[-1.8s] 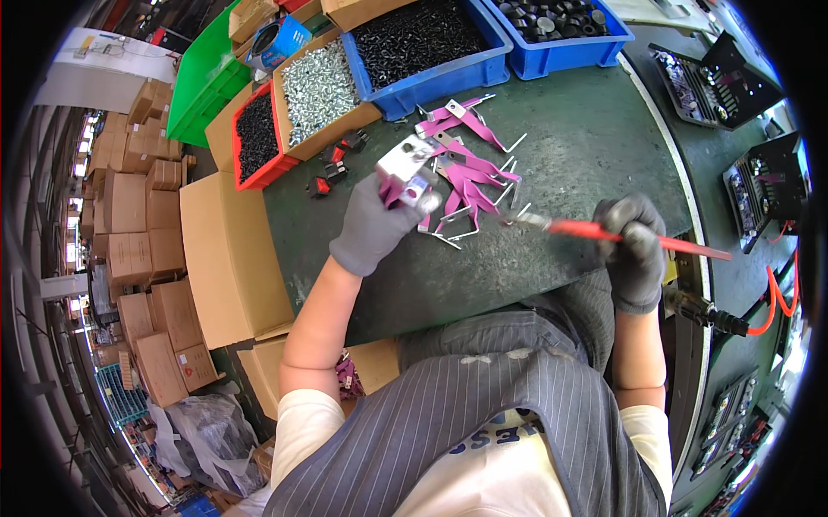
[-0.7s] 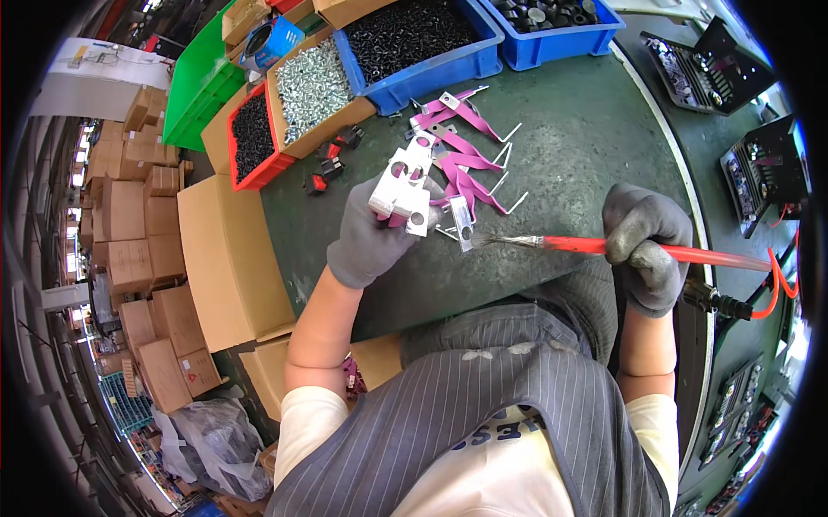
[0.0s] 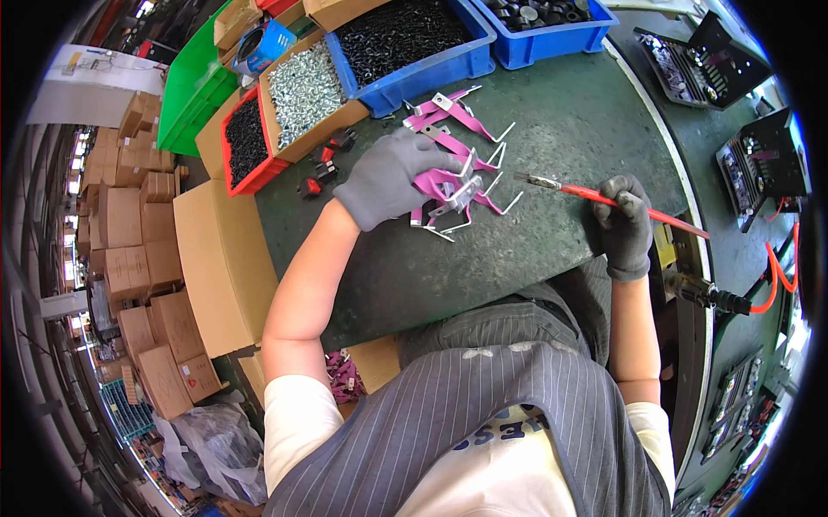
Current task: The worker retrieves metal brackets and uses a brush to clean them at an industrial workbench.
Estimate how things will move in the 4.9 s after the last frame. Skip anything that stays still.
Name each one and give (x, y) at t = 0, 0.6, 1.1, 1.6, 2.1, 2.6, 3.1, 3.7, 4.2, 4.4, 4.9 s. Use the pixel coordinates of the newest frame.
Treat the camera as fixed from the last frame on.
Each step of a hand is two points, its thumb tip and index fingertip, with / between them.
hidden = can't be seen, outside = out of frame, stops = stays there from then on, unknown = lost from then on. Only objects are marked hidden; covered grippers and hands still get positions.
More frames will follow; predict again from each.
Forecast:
red-handled brush: (608, 200) (617, 206) (600, 249) (629, 197) (618, 198) (615, 205) (601, 250) (613, 268) (635, 184) (630, 199) (630, 197)
bunch of pink metal brackets: (437, 185) (369, 134) (388, 190) (421, 158) (440, 160) (383, 149) (377, 264) (398, 276) (392, 130) outside outside
left hand: (434, 192)/(452, 168) (405, 153)/(406, 136) (409, 212)/(400, 173) (443, 186)/(440, 149) (450, 181)/(447, 140) (426, 181)/(428, 156) (400, 283)/(411, 263) (409, 301)/(425, 275) (428, 162)/(418, 121) (379, 5)/(367, 3) outside
right hand: (628, 196)/(611, 192) (639, 205)/(619, 199) (629, 256)/(614, 253) (651, 199)/(635, 192) (637, 198)/(622, 189) (637, 209)/(616, 200) (624, 269)/(606, 260) (635, 297)/(622, 279) (650, 182)/(634, 182) (638, 191)/(622, 186) (638, 191)/(621, 185)

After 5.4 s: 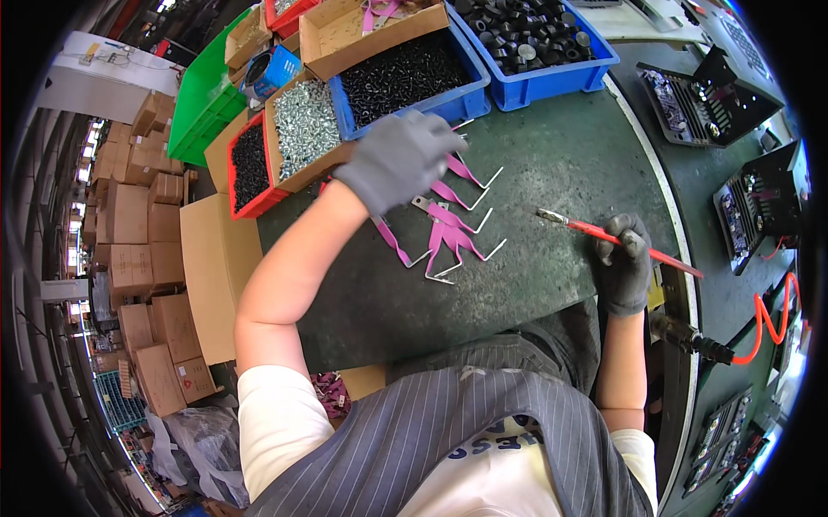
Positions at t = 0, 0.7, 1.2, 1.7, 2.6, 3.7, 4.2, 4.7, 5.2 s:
red-handled brush: (617, 240) (574, 260) (570, 302) (582, 305) (602, 242) (563, 334) (591, 263) (598, 250) (565, 270)
bunch of pink metal brackets: hidden (437, 256) (432, 284) (401, 259) (421, 278) (415, 319) (375, 232) (399, 213) (408, 266)
left hand: (444, 155)/(455, 140) (420, 274)/(432, 262) (410, 304)/(420, 291) (392, 280)/(398, 264) (409, 278)/(422, 262) (408, 333)/(410, 317) (382, 251)/(381, 232) (398, 231)/(404, 210) (418, 303)/(420, 277)
right hand: (632, 237)/(614, 229) (608, 273)/(593, 246) (583, 330)/(589, 307) (576, 313)/(580, 298) (635, 240)/(605, 224) (582, 365)/(580, 342) (614, 271)/(595, 259) (618, 253)/(602, 240) (601, 280)/(582, 267)

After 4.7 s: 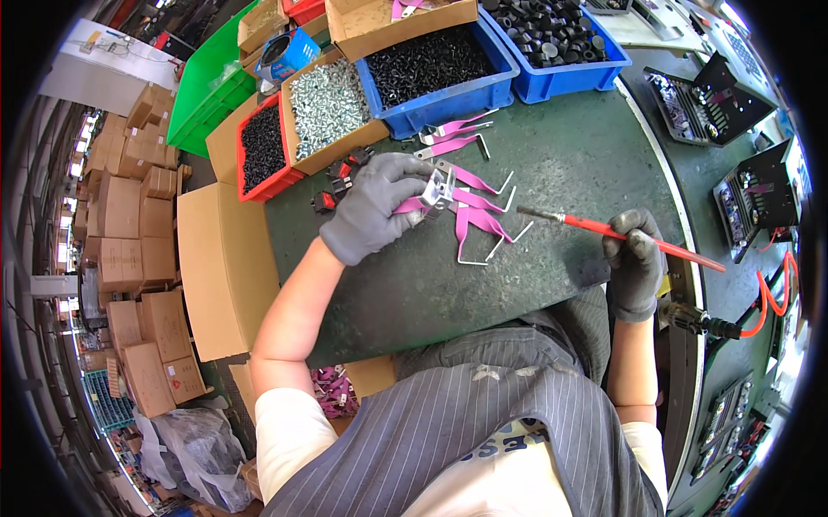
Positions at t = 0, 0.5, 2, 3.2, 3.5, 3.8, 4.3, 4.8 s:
red-handled brush: (620, 233) (606, 240) (618, 233) (415, 214) (394, 107) (293, 9) (315, 10) outside
bunch of pink metal brackets: (427, 195) (442, 245) (469, 163) (331, 266) (313, 255) (321, 249) (314, 242) (309, 239)
left hand: (425, 213)/(433, 192) (454, 282)/(452, 258) (470, 183)/(467, 153) (346, 288)/(346, 272) (328, 273)/(331, 260) (331, 266)/(336, 253) (320, 254)/(329, 246) (320, 253)/(324, 237)
right hand: (639, 234)/(623, 225) (641, 246)/(619, 239) (636, 227)/(620, 221) (417, 205)/(435, 215) (396, 86)/(392, 94) (273, 19)/(270, 24) (299, 15)/(301, 23) outside/(310, 1)

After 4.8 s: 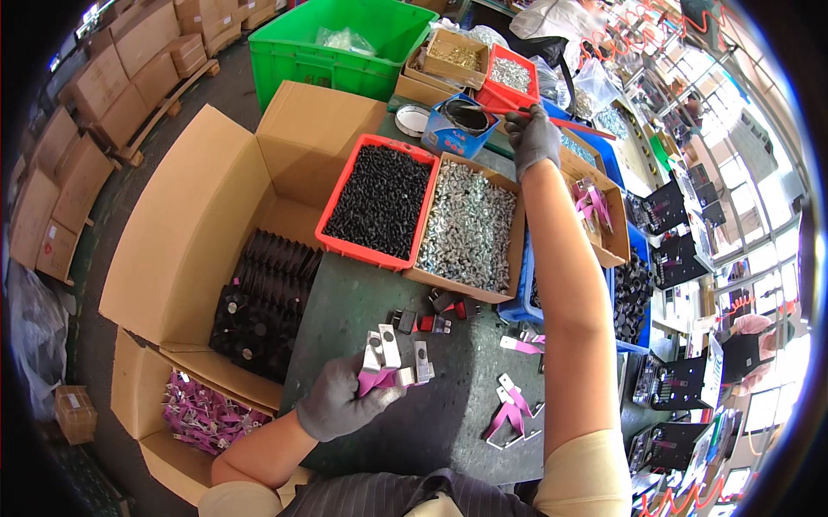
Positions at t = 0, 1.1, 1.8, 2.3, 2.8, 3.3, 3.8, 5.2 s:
red-handled brush: (546, 120) (593, 475) (594, 479) (584, 454) (604, 477) (599, 491) (578, 455) (595, 493)
bunch of pink metal brackets: (388, 363) (472, 443) (509, 454) (508, 389) (511, 453) (505, 461) (486, 419) (480, 440)
left hand: (403, 392)/(405, 372) (478, 467)/(478, 446) (516, 476)/(508, 456) (503, 397)/(511, 382) (516, 458)/(527, 443) (507, 462)/(524, 453) (484, 417)/(499, 415) (481, 467)/(488, 441)
right hand: (539, 105)/(526, 108) (628, 477)/(601, 476) (620, 475)/(601, 476) (606, 451)/(597, 445) (624, 476)/(610, 474) (615, 484)/(602, 485) (601, 454)/(594, 444) (606, 490)/(596, 492)

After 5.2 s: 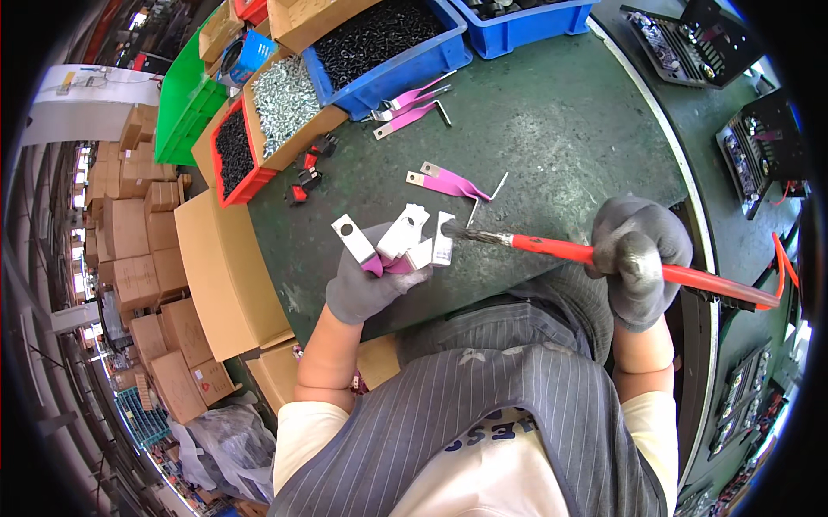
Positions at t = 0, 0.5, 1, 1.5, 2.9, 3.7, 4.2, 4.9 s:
red-handled brush: (608, 258) (636, 218) (630, 236) (584, 294) (628, 289) (622, 271) (623, 187) (620, 188)
bunch of pink metal brackets: (397, 246) (444, 198) (438, 182) hidden (402, 257) (407, 252) (296, 65) outside
left hand: (427, 277)/(423, 240) (445, 210)/(444, 188) (448, 205)/(452, 173) unknown
right hand: (624, 246)/(619, 255) (661, 197)/(645, 200) (668, 214)/(647, 223) (621, 301)/(607, 300) (625, 309)/(627, 293) (646, 324)/(637, 293) (648, 169)/(629, 185) (655, 172)/(631, 187)

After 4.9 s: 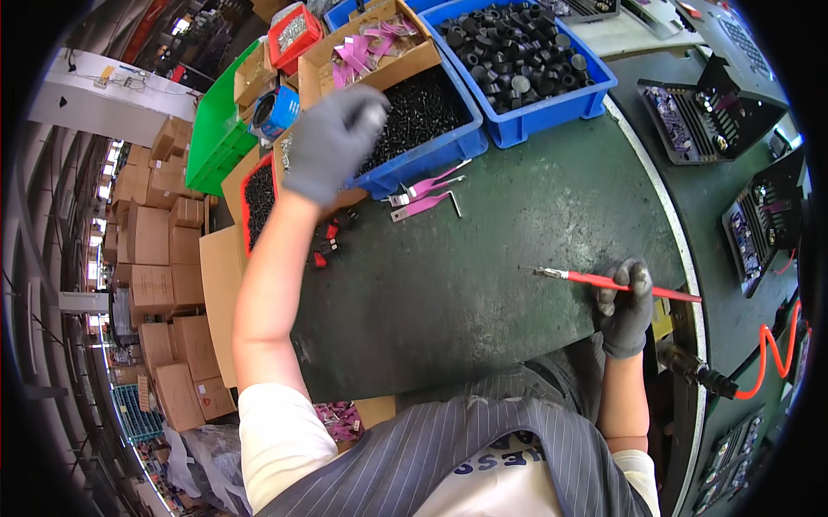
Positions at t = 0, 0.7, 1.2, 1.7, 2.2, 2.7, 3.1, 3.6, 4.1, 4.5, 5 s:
red-handled brush: (612, 283) (608, 281) (610, 271) (527, 357) (523, 408) (570, 343) (583, 335) (557, 407) (557, 401) (592, 310) (585, 310)
pink metal bracket: (423, 189) (412, 226) (412, 253) (417, 329) (415, 340) (414, 269) (439, 302) (418, 347) (428, 350) (438, 228) (418, 298)
pink metal bracket: (423, 204) (440, 272) (430, 283) (430, 283) (430, 283) (430, 283) (450, 310) (433, 361) (449, 362) (445, 240) (426, 312)
pink metal bracket: hidden (428, 196) (428, 196) (428, 196) (428, 196) (428, 196) (428, 196) (428, 196) (428, 196) (430, 196) (439, 270)
left hand: (381, 113)/(376, 100) (429, 259)/(445, 258) (410, 276)/(426, 266) (417, 325)/(425, 312) (413, 336)/(421, 325) (441, 284)/(429, 263) (439, 299)/(440, 285) (431, 354)/(441, 333) (438, 344)/(440, 334) (456, 236)/(443, 203) (434, 317)/(439, 296)
right hand: (647, 268)/(623, 281) (645, 267)/(622, 276) (647, 265)/(617, 256) (554, 384)/(549, 357) (522, 438)/(535, 423) (579, 356)/(577, 344) (604, 354)/(598, 337) (546, 429)/(557, 413) (575, 433)/(582, 405) (609, 316)/(599, 306) (593, 315)/(585, 305)

